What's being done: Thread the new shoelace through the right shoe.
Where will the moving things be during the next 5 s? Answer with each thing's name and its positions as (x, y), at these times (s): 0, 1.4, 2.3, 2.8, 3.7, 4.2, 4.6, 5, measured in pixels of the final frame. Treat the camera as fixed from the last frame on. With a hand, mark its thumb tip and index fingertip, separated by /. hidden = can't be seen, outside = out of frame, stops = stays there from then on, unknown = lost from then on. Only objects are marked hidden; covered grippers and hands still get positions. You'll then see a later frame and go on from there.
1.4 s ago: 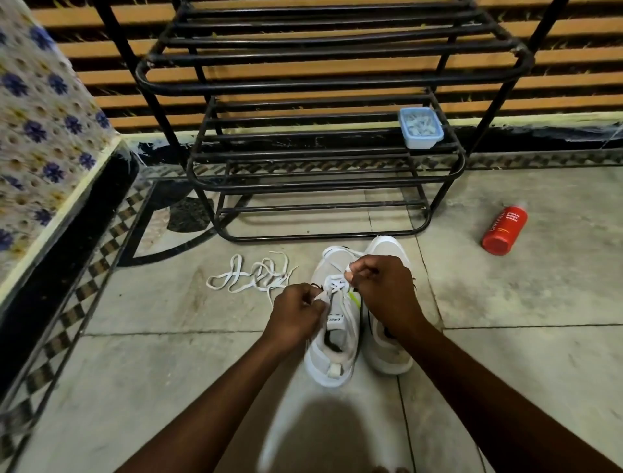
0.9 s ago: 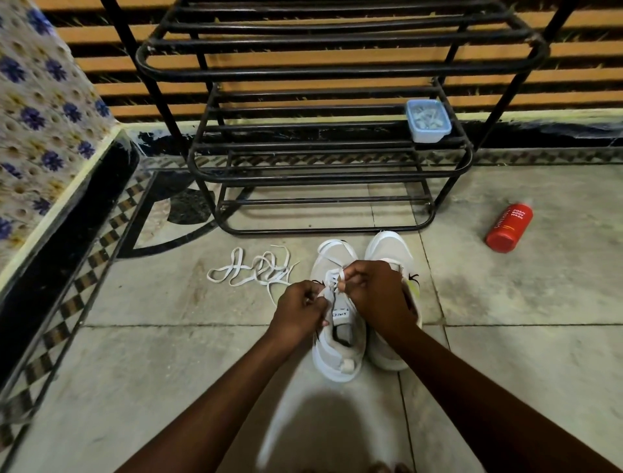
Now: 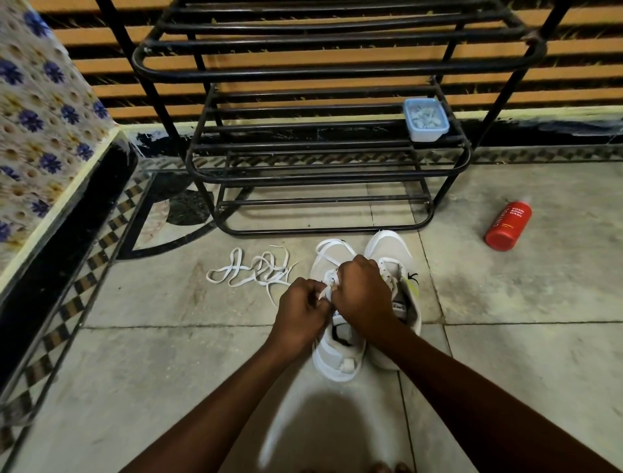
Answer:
white shoelace: (331, 275) (331, 274) (314, 283) (313, 283) (321, 275) (327, 285) (324, 283) (314, 272)
left hand: (325, 300)/(328, 295) (323, 290)/(327, 295) (287, 254)/(292, 246) (291, 236)/(295, 253) (299, 245)/(303, 251) (318, 293)/(322, 285) (313, 274)/(309, 279) (313, 255)/(317, 252)
right hand: (337, 287)/(343, 284) (337, 289)/(339, 292) (344, 313)/(336, 300) (344, 316)/(337, 300) (346, 319)/(348, 304) (345, 307)/(349, 297) (342, 301)/(345, 289) (323, 257)/(323, 259)

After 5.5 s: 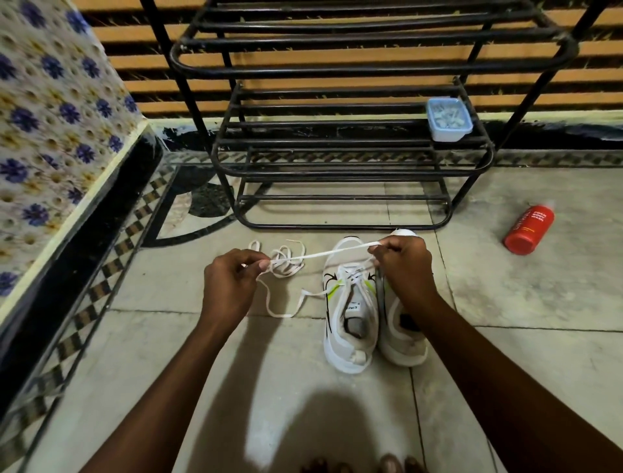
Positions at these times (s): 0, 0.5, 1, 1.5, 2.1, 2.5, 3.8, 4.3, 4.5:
white shoelace: (316, 257) (322, 280) (343, 269) (351, 272) (348, 269) (352, 272) (352, 268) stops
left hand: (264, 264)/(269, 261) (260, 289)/(258, 294) (334, 273)/(331, 271) (347, 284)/(353, 284) (351, 286)/(356, 286) (352, 286)/(359, 293) (353, 286)/(364, 282) (360, 287)/(359, 282) (357, 286)/(351, 277)
right hand: (374, 247)/(371, 254) (378, 257)/(373, 254) (358, 298)/(363, 284) (374, 293)/(370, 278) (376, 296)/(371, 278) (375, 296)/(371, 279) (373, 284)/(371, 280) (379, 284)/(372, 281) (378, 281)/(374, 278)

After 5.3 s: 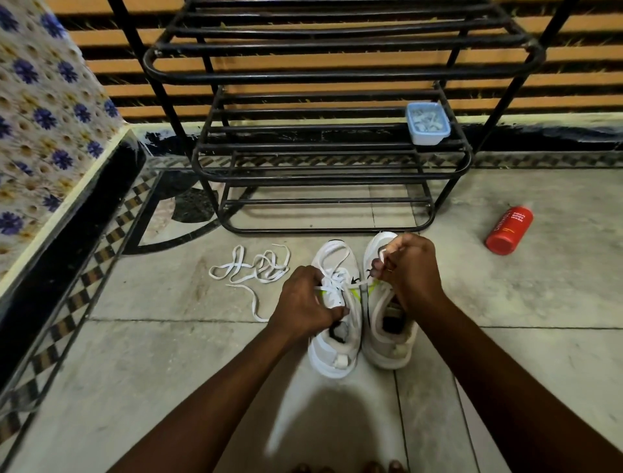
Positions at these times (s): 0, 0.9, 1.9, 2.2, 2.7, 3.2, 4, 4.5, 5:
white shoelace: (338, 280) (342, 286) (343, 280) (355, 260) (332, 262) (341, 260) (334, 275) (328, 275) (327, 274)
left hand: (344, 309)/(323, 283) (347, 310)/(323, 279) (345, 305)/(326, 276) (364, 273)/(364, 253) (307, 235)/(311, 235) (330, 264)/(325, 242) (322, 300)/(318, 301) (324, 300)/(320, 300) (326, 300)/(324, 299)
right hand: (389, 261)/(388, 253) (370, 295)/(367, 289) (364, 260)/(369, 266) (375, 246)/(366, 245) (396, 258)/(394, 267) (388, 267)/(386, 273) (345, 283)/(343, 280) (334, 289)/(338, 289) (331, 288)/(335, 289)

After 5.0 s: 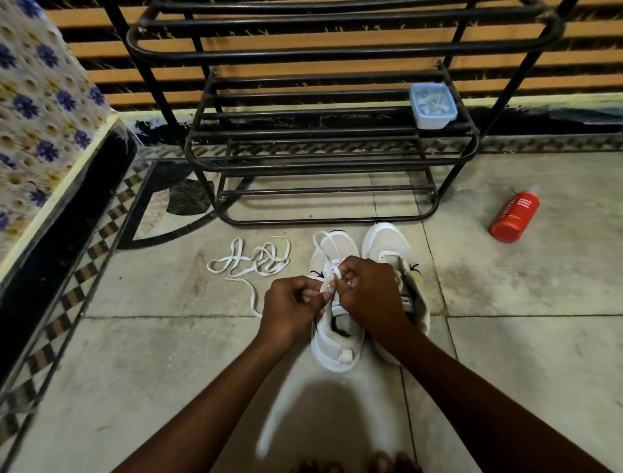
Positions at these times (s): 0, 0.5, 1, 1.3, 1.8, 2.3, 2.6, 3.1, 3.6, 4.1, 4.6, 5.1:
white shoelace: (330, 266) (328, 267) (329, 268) (326, 268) (326, 270) (330, 273) (314, 274) (331, 274) (323, 278) (327, 275) (309, 240) (298, 259)
left hand: (329, 293)/(327, 292) (327, 293)/(324, 295) (329, 291)/(327, 289) (317, 289)/(319, 290) (287, 274)/(290, 264) (324, 286)/(316, 282) (282, 242)/(282, 251) (322, 279)/(310, 285) (292, 278)/(293, 271) (316, 264)/(308, 270) (278, 238)/(290, 244) (245, 290)/(248, 293)
right hand: (334, 281)/(339, 281) (334, 283)/(338, 282) (330, 282)/(339, 278) (329, 280)/(334, 280) (342, 300)/(350, 282) (349, 292)/(347, 283) (353, 296)/(353, 282) (352, 298)/(352, 281) (357, 306)/(351, 290) (344, 297)/(343, 269) (331, 236)/(333, 238) (349, 231)/(353, 240)

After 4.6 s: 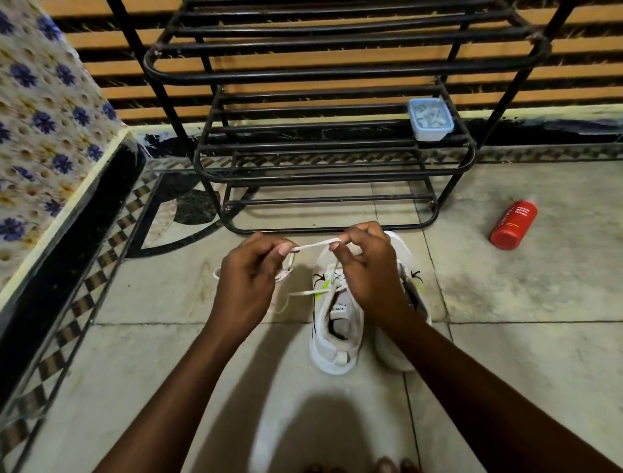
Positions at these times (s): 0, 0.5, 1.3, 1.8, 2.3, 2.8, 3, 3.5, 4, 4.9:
white shoelace: (313, 248) (303, 267) (325, 268) (322, 279) (336, 280) (340, 277) (342, 278) (341, 276) (341, 280) (350, 283)
left hand: (284, 246)/(295, 252) (251, 297)/(254, 300) (325, 282)/(320, 287) (321, 292)/(320, 291) (340, 292)/(339, 291) (348, 290)/(346, 296) (345, 296)/(351, 294) (346, 292)/(344, 294) (353, 306)/(343, 284) (346, 307)/(333, 289)
right hand: (335, 244)/(337, 246) (352, 239)/(356, 248) (357, 230)/(337, 242) (349, 276)/(343, 271) (358, 298)/(358, 285) (358, 297)/(360, 286) (355, 298)/(360, 286) (364, 290)/(354, 287) (362, 290)/(350, 287) (405, 258)/(384, 255)

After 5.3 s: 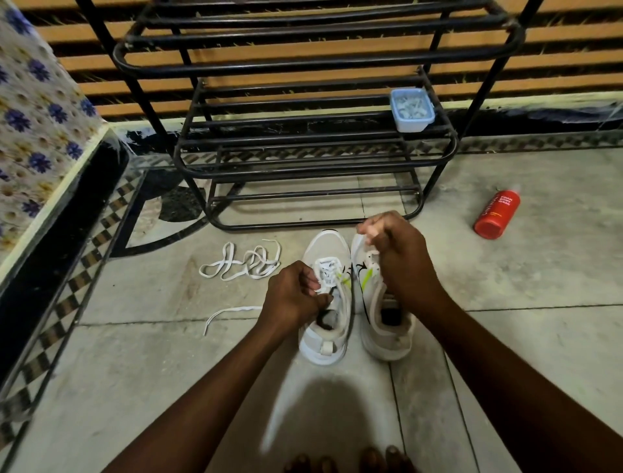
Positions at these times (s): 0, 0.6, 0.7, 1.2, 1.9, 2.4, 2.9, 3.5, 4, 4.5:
white shoelace: (332, 272) (329, 271) (329, 272) (329, 273) (329, 270) (331, 261) (347, 266) (360, 237) (351, 229) (349, 229)
left hand: (331, 299)/(315, 285) (328, 297)/(315, 286) (329, 297)/(315, 286) (330, 296)/(316, 285) (312, 250)/(306, 275) (313, 204)/(333, 225) (323, 199)/(323, 185) (310, 147)/(311, 134) (311, 132)/(310, 123) (311, 125)/(311, 119)
right hand: (371, 230)/(366, 242) (347, 275)/(356, 275) (349, 274)/(359, 275) (343, 268)/(357, 271) (353, 253)/(346, 252) (378, 210)/(374, 214) (376, 184)/(370, 164) (367, 133)/(360, 132) (358, 136)/(373, 104) (356, 132)/(374, 100)

